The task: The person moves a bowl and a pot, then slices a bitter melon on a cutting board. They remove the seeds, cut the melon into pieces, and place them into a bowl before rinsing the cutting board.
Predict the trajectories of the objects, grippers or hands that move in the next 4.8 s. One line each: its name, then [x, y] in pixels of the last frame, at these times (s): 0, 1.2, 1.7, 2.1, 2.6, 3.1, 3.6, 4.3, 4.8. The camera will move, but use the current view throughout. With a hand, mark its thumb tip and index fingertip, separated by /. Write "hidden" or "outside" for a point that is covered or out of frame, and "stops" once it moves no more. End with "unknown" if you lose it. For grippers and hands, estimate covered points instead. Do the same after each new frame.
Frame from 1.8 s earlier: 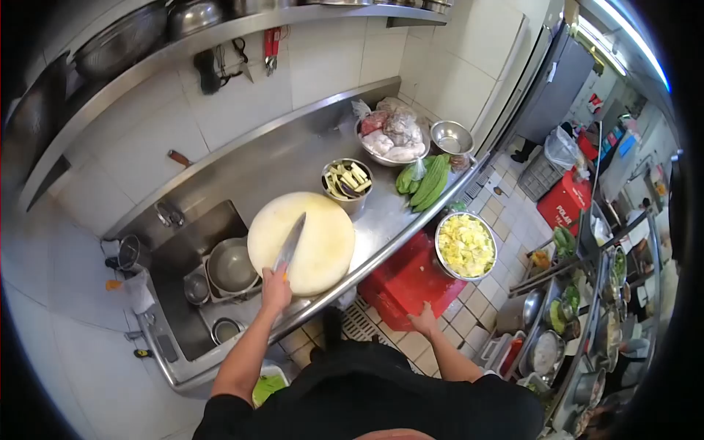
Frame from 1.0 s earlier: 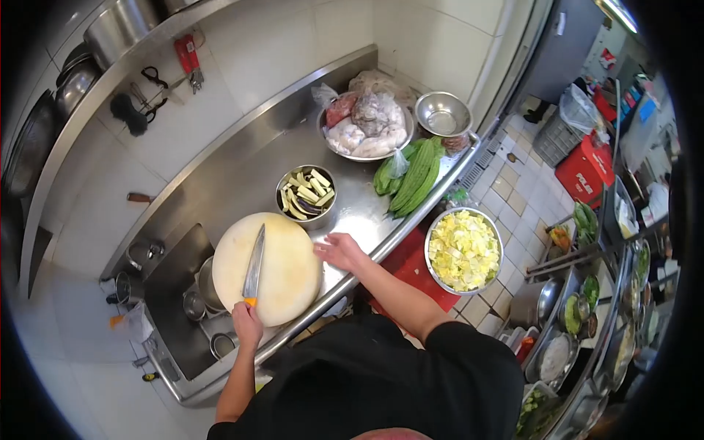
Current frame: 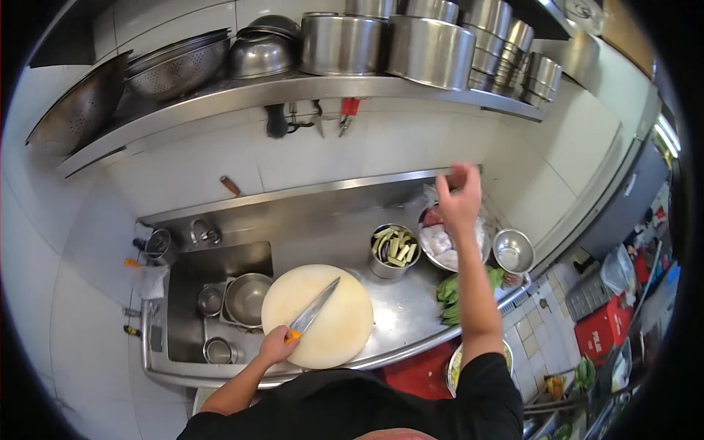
knife with orange handle: [308, 316] [304, 318] [307, 317] [307, 315] [307, 313] [308, 312] [298, 308] [281, 322] [291, 316]
empty steel pot: [431, 11] [526, 151] [411, 307] [381, 269] stops
steel pot of eggplant strips: [394, 250] [394, 250] [394, 250] [394, 250] [366, 231] [354, 226] stops
green bitter melon: [472, 294] [472, 294] [472, 294] [472, 294] [472, 294] [470, 296] [427, 303] [319, 327] [316, 323]
left hand: [299, 342]/[288, 339] [291, 338]/[286, 336] [292, 332]/[286, 332] [291, 331]/[285, 331] [298, 337]/[286, 330] [305, 337]/[288, 324] [285, 327]/[281, 321] [264, 350]/[264, 343] [277, 345]/[276, 337]
right hand: [440, 180]/[452, 167] [533, 196]/[534, 193] [423, 324]/[428, 324] [370, 280]/[390, 266] [359, 255]/[367, 246] [465, 288]/[482, 299] [420, 318]/[433, 297] [305, 327]/[305, 311] [306, 325]/[310, 306]

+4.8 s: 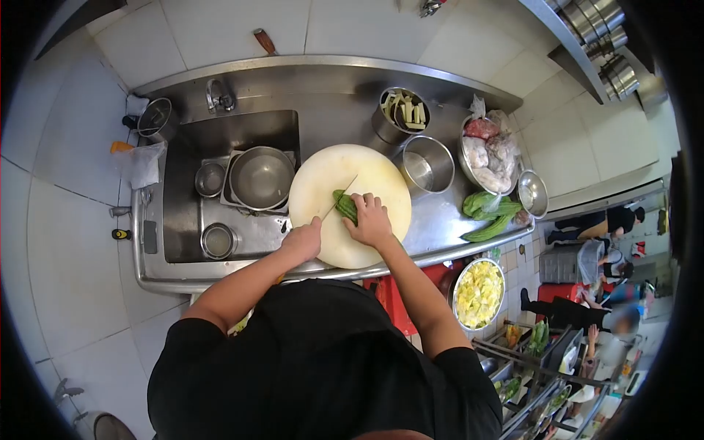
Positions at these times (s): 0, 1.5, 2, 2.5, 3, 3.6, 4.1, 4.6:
knife with orange handle: [332, 207] [344, 218] [349, 209] [373, 202] [375, 199] [385, 194] [377, 205] [380, 205]
green bitter melon: [361, 218] [393, 232] [400, 208] [385, 203] [387, 199] [397, 194] [392, 205] [397, 206]
left hand: [312, 242]/[311, 231] [320, 246]/[323, 232] [327, 229]/[325, 219] [344, 233]/[338, 224] [339, 236]/[339, 224] [357, 227]/[354, 214] [356, 235]/[350, 223] [358, 234]/[353, 223]
right hand: [348, 219]/[356, 197] [405, 247]/[424, 247] [398, 212]/[414, 197] [386, 208]/[394, 197] [388, 207]/[392, 195] [393, 209]/[400, 197] [384, 221]/[414, 200] [391, 220]/[414, 205]

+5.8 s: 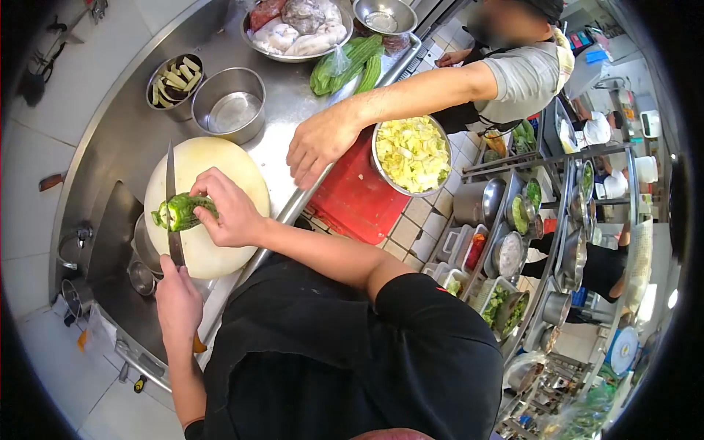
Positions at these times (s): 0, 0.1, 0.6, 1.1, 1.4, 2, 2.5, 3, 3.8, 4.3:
knife with orange handle: [174, 231] [174, 230] [174, 230] [175, 232] [175, 232] [174, 232] [175, 232] [175, 234] [176, 231] [169, 217]
green bitter melon: [187, 211] [187, 211] [188, 210] [187, 211] [187, 211] [185, 211] [184, 212] [182, 213] [182, 213] [170, 212]
right hand: [202, 211]/[198, 194] [202, 211]/[198, 194] [205, 207]/[202, 192] [205, 208]/[203, 194] [206, 208]/[204, 196] [205, 210]/[203, 196] [197, 222]/[190, 203] [195, 226]/[187, 203] [192, 225]/[186, 202] [184, 208]/[179, 190]

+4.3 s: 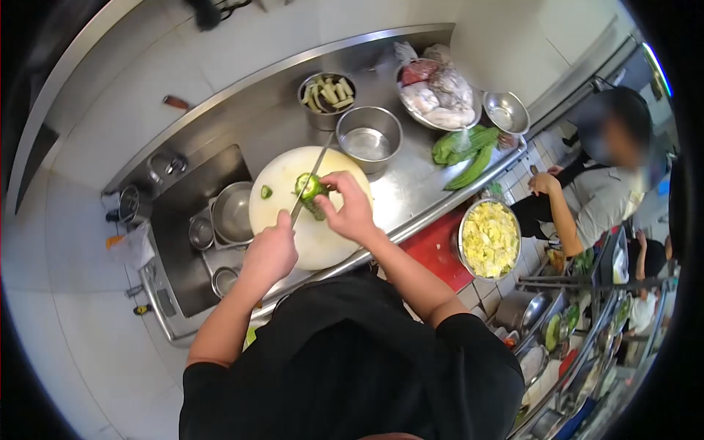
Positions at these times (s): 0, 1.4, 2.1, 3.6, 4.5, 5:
knife with orange handle: [303, 196] [283, 205] [305, 218] [313, 220] [285, 220] [285, 249]
green bitter melon: [312, 192] [300, 200] [304, 208] [391, 183] stops
green bitter melon: [473, 169] [473, 169] [473, 169] [474, 167] [383, 229] [337, 237]
left hand: [291, 235]/[282, 225] [285, 223]/[285, 210] [305, 236]/[305, 225] [301, 244]/[293, 243] [275, 248]/[275, 240] [280, 271]/[278, 264]
right hand: [321, 196]/[326, 181] [278, 164]/[293, 179] [282, 177]/[294, 185] [459, 170]/[483, 181] [393, 258]/[400, 237] [358, 262]/[361, 238]

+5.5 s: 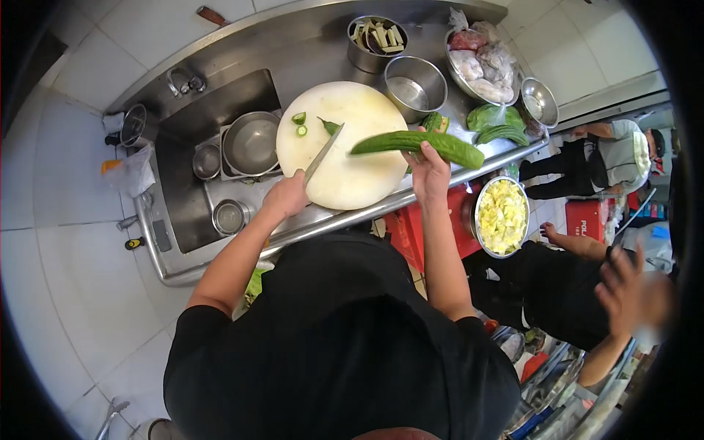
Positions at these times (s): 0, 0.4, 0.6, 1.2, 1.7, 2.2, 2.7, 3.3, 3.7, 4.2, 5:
knife with orange handle: [317, 161] [342, 165] [345, 177] [331, 153] [325, 155] stops
green bitter melon: [419, 143] [411, 176] [408, 176] [387, 152] [363, 172] [464, 246] [589, 373] [453, 239] [418, 211] [397, 195] [441, 186]
perforated steel colander: hidden hidden hidden hidden hidden hidden hidden hidden hidden outside [622, 132]
left hand: [304, 189]/[299, 182] [327, 191]/[320, 189] [330, 198]/[324, 194] [326, 164]/[321, 150] unknown
right hand: [422, 147]/[425, 134] [415, 183]/[413, 175] [414, 184]/[413, 176] [379, 158]/[389, 142] [478, 58]/[471, 19] outside unknown

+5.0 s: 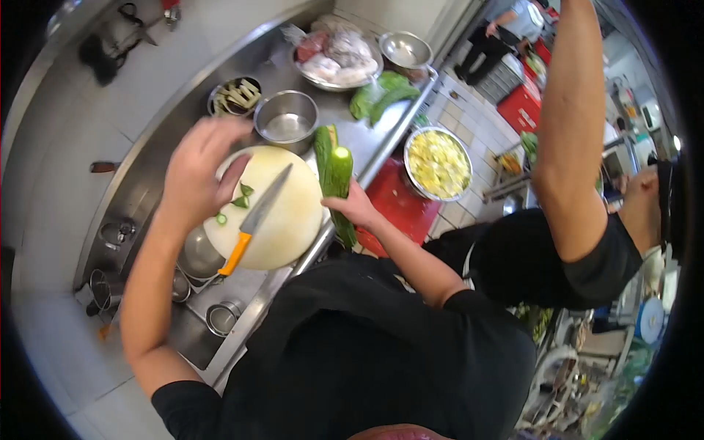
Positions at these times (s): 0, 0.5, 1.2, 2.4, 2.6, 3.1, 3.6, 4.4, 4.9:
knife with orange handle: [253, 220] [256, 216] [260, 206] [259, 230] stops
green bitter melon: [340, 192] [341, 191] [294, 175] [287, 203] [295, 202] [292, 207] [314, 224] [319, 214] hidden
perforated steel colander: [464, 18] [536, 96] hidden hidden hidden hidden hidden hidden hidden
shiny steel mixing bowl: hidden hidden [561, 146] [364, 46] [350, 41] [242, 45] hidden hidden hidden
left hand: [246, 157]/[245, 135] [256, 247]/[243, 234] [252, 239]/[246, 225] [310, 57]/[298, 60] [304, 68]/[310, 63] [179, 77]/[191, 73] unknown
right hand: [325, 199]/[329, 177] [356, 172]/[347, 172] [283, 193]/[306, 149] [279, 217]/[283, 182] [285, 218]/[291, 182] [283, 225]/[290, 188] [305, 240]/[310, 207] [311, 230]/[317, 199] unknown

